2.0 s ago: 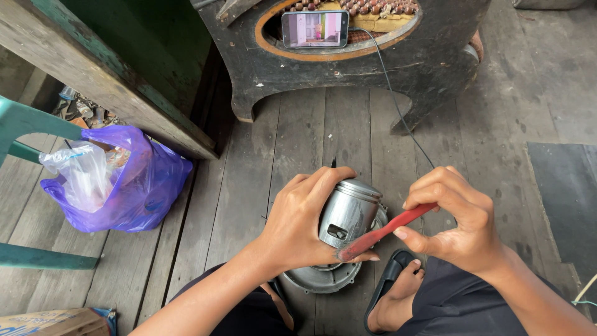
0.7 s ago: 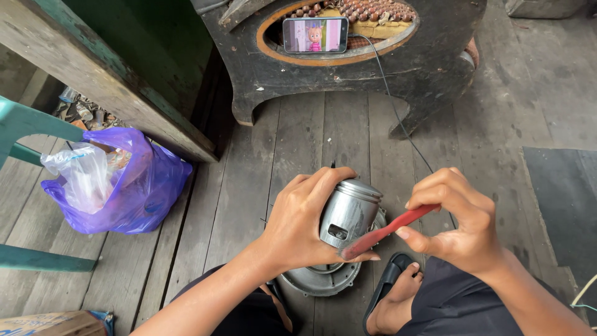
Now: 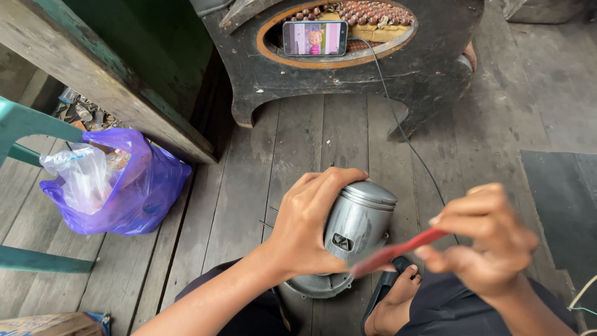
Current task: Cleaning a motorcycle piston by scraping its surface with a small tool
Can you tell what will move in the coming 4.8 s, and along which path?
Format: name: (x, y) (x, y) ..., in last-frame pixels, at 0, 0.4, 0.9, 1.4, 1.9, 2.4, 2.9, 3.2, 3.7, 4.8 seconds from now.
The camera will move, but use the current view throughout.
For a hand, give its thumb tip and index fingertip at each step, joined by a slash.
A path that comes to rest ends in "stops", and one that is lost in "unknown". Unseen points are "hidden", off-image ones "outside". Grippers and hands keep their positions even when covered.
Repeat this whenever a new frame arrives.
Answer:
silver metal piston: (359, 221) (349, 220) (356, 212) (372, 227) (409, 246) (434, 264) (437, 267) (429, 264) (420, 250) (412, 236)
red toothbrush: (403, 248) (390, 249) (412, 221) (435, 218) (454, 279) (499, 271) (495, 276) (487, 271) (470, 266) (476, 229)
left hand: (386, 257)/(364, 180) (383, 256)/(355, 176) (391, 269)/(366, 168) (406, 287)/(374, 160) (455, 315)/(418, 184) outside/(448, 214) outside/(460, 215) outside/(443, 200) (456, 319)/(438, 191) (447, 301)/(428, 174)
right hand: (414, 254)/(438, 227) (402, 252)/(422, 230) (419, 222)/(444, 208) (450, 216)/(478, 205) (478, 275)/(496, 248) (537, 274)/(558, 242) (530, 290)/(544, 244) (520, 270)/(541, 244) (501, 264)/(514, 241) (489, 230)/(512, 214)

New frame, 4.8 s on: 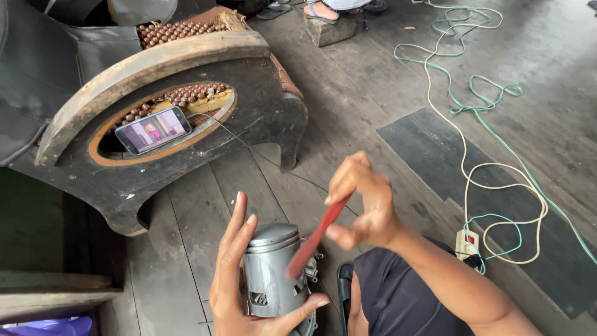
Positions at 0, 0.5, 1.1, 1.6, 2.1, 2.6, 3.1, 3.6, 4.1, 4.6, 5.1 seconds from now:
silver metal piston: (274, 270) (277, 269) (252, 269) (233, 288) (221, 300) (218, 301) (218, 300) (216, 299) (222, 297) (228, 299) (229, 300)
red toothbrush: (320, 231) (322, 227) (307, 231) (288, 250) (279, 275) (282, 247) (285, 288) (283, 275) (294, 286) (294, 258) (296, 253)
left hand: (333, 300)/(253, 220) (332, 299)/(256, 220) (305, 291)/(232, 222) (286, 307)/(213, 243) (275, 315)/(199, 256) (274, 320)/(195, 259) (275, 317)/(196, 256) (272, 318)/(190, 258) (275, 321)/(199, 258) (279, 323)/(207, 261) (280, 322)/(208, 260)
right hand: (326, 228)/(335, 206) (327, 229)/(335, 211) (315, 233)/(317, 210) (299, 250)/(295, 228) (291, 271)/(286, 247) (301, 239)/(297, 228) (304, 272)/(291, 248) (303, 261)/(300, 252) (305, 279)/(308, 257) (303, 257)/(310, 237) (304, 258)/(312, 235)

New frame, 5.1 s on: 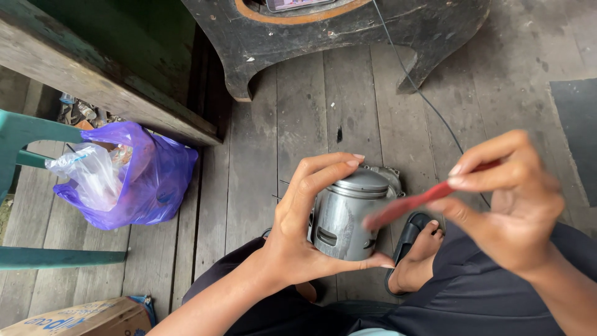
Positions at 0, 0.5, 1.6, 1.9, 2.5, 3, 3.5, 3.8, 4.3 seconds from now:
red toothbrush: (424, 198) (409, 213) (426, 183) (426, 181) (395, 224) (417, 188) (430, 188) (425, 201) (400, 225)
left hand: (390, 262)/(349, 164) (387, 252)/(354, 160) (388, 250)/(363, 163) (387, 248)/(365, 163) (385, 239)/(359, 162) (385, 244)/(359, 160) (395, 260)/(365, 173) (387, 255)/(358, 169) (385, 245)/(350, 163)
right hand: (430, 208)/(462, 190) (413, 223)/(437, 207) (436, 194)/(470, 186) (437, 190)/(471, 181) (401, 231)/(419, 219) (426, 196)/(457, 188) (434, 194)/(466, 185) (426, 212)/(459, 197) (404, 234)/(426, 221)

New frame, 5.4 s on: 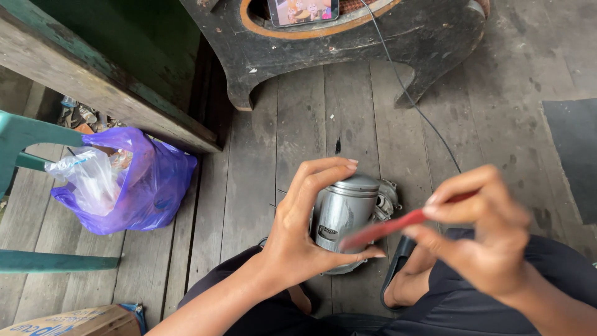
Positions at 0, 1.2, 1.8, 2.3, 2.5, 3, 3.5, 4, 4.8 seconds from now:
red toothbrush: (405, 221) (389, 232) (401, 217) (394, 220) stops
right hand: (409, 233)/(435, 221) (398, 242)/(416, 225) (411, 226)/(441, 211) (403, 227)/(430, 216) (404, 228)/(430, 214) (402, 228)/(428, 214) (402, 228)/(425, 213) stops

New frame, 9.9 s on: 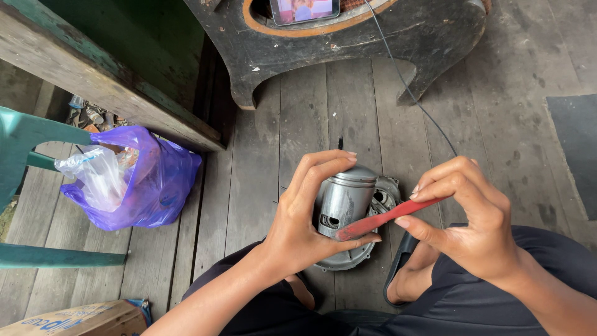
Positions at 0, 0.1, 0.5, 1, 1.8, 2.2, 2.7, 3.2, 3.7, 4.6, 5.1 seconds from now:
red toothbrush: (394, 214) (394, 214) (393, 214) (410, 194) (392, 216) (385, 223) (388, 214) (407, 200) (423, 185) (409, 196) (386, 220)
right hand: (401, 221)/(420, 201) (401, 221)/(420, 201) (401, 221)/(420, 201) (418, 202)/(445, 183) (401, 223)/(420, 204) (396, 230)/(412, 210) (399, 221)/(418, 204) (416, 210)/(444, 194) (429, 197)/(466, 180) (415, 206)/(446, 189) (400, 223)/(422, 209)

